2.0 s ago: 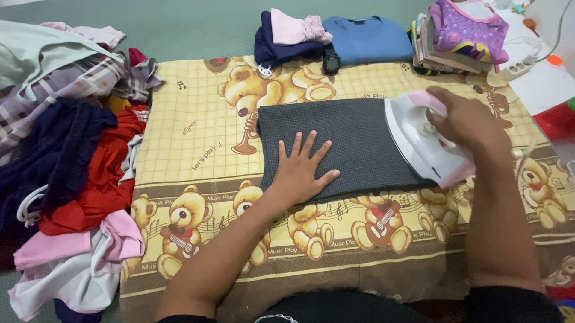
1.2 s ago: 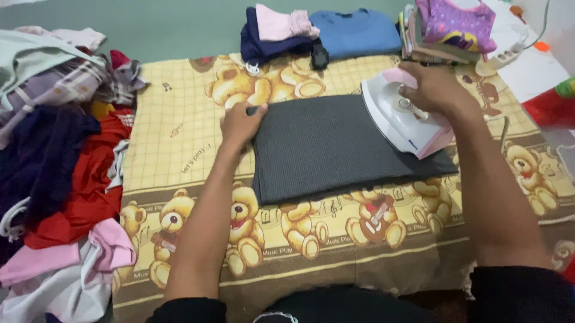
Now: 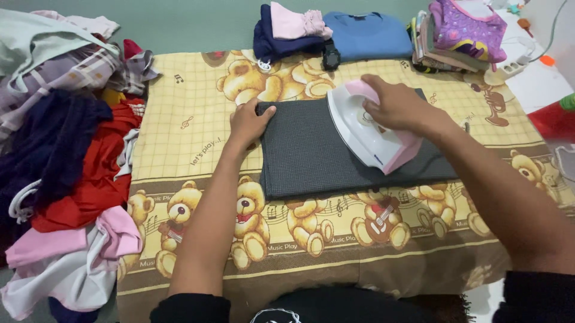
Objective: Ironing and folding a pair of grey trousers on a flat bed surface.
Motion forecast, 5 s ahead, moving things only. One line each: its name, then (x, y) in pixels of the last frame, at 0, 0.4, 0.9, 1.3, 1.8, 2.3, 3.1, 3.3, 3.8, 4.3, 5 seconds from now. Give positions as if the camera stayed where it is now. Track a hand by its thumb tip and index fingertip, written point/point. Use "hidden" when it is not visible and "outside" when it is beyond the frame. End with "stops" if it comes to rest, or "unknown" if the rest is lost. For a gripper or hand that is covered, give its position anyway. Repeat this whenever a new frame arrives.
pink and white clothes iron: (372, 127) (383, 150) (379, 136) (371, 109) (414, 152) (369, 122) (426, 122) (424, 125) (443, 140) (448, 136) (442, 116)
right hand: (361, 109)/(357, 84) (380, 133)/(373, 105) (377, 123)/(366, 94) (370, 89)/(365, 63) (416, 134)/(407, 104) (363, 104)/(354, 73) (426, 103)/(423, 73) (422, 107)/(418, 78) (452, 121)/(446, 94) (461, 122)/(453, 89) (456, 101)/(448, 71)

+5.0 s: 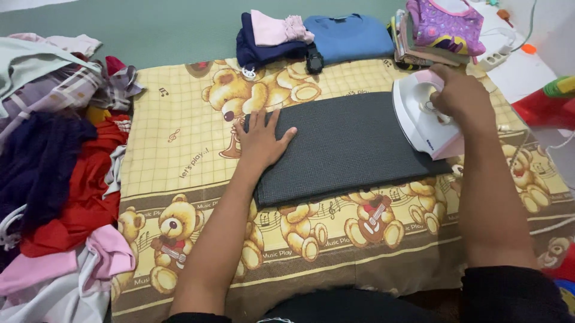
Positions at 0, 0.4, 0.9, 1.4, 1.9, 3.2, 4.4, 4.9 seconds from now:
pink and white clothes iron: (429, 114) (443, 148) (427, 118) (447, 154) (425, 115) (312, 180) (390, 167) (312, 181)
left hand: (295, 127)/(276, 108) (262, 112)/(255, 112) (258, 108)/(254, 119) (253, 113)/(248, 126) (253, 115)/(247, 112) (257, 124)/(252, 113) (253, 122)/(252, 117) (256, 125)/(255, 117)
right hand: (440, 99)/(431, 69) (454, 135)/(450, 100) (441, 103)/(433, 72) (458, 143)/(453, 107) (436, 99)/(427, 69) (313, 173)/(285, 157) (409, 157)/(406, 152) (320, 175)/(305, 163)

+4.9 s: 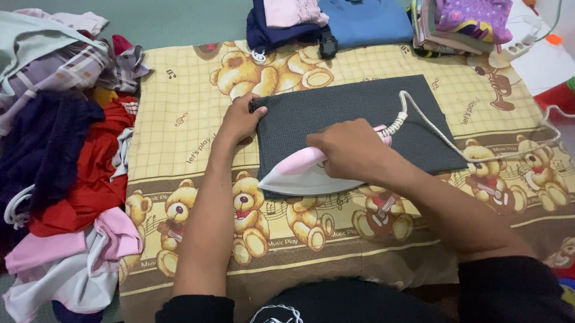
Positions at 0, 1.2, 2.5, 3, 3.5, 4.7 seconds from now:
pink and white clothes iron: (323, 168) (363, 105) (441, 90) (463, 137) (431, 102) (433, 118)
left hand: (266, 109)/(265, 101) (257, 102)/(259, 102) stops
right hand: (331, 162)/(317, 150) (371, 91)/(370, 88) (430, 60)/(452, 47) (452, 109)/(475, 109) (428, 70)/(443, 56) (435, 85)/(446, 78)

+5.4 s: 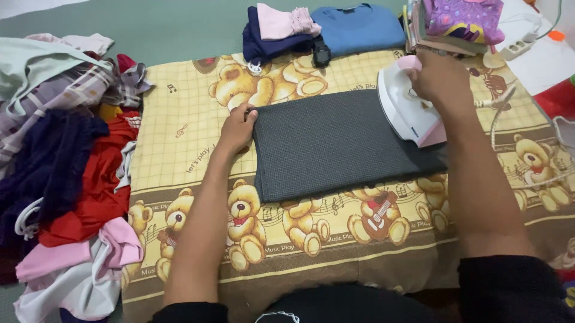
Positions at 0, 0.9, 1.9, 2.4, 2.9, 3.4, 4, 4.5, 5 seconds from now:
pink and white clothes iron: (412, 101) (405, 97) (294, 133) (290, 137) (287, 133) (289, 133) (290, 150) (301, 192) (289, 142)
left hand: (254, 110)/(256, 112) (253, 111)/(256, 111) (253, 108)/(255, 101) (253, 113)/(254, 104) (247, 110)/(245, 104) (229, 109)/(231, 105) (234, 110)/(233, 108) (260, 122)/(251, 105) (262, 130)/(251, 104)
right hand: (411, 71)/(421, 66) (402, 68)/(412, 61) (270, 100)/(274, 81) (264, 104)/(268, 88) (261, 103)/(266, 84) (263, 102)/(268, 86) (261, 121)/(265, 101) (271, 174)/(270, 142) (263, 113)/(268, 91)

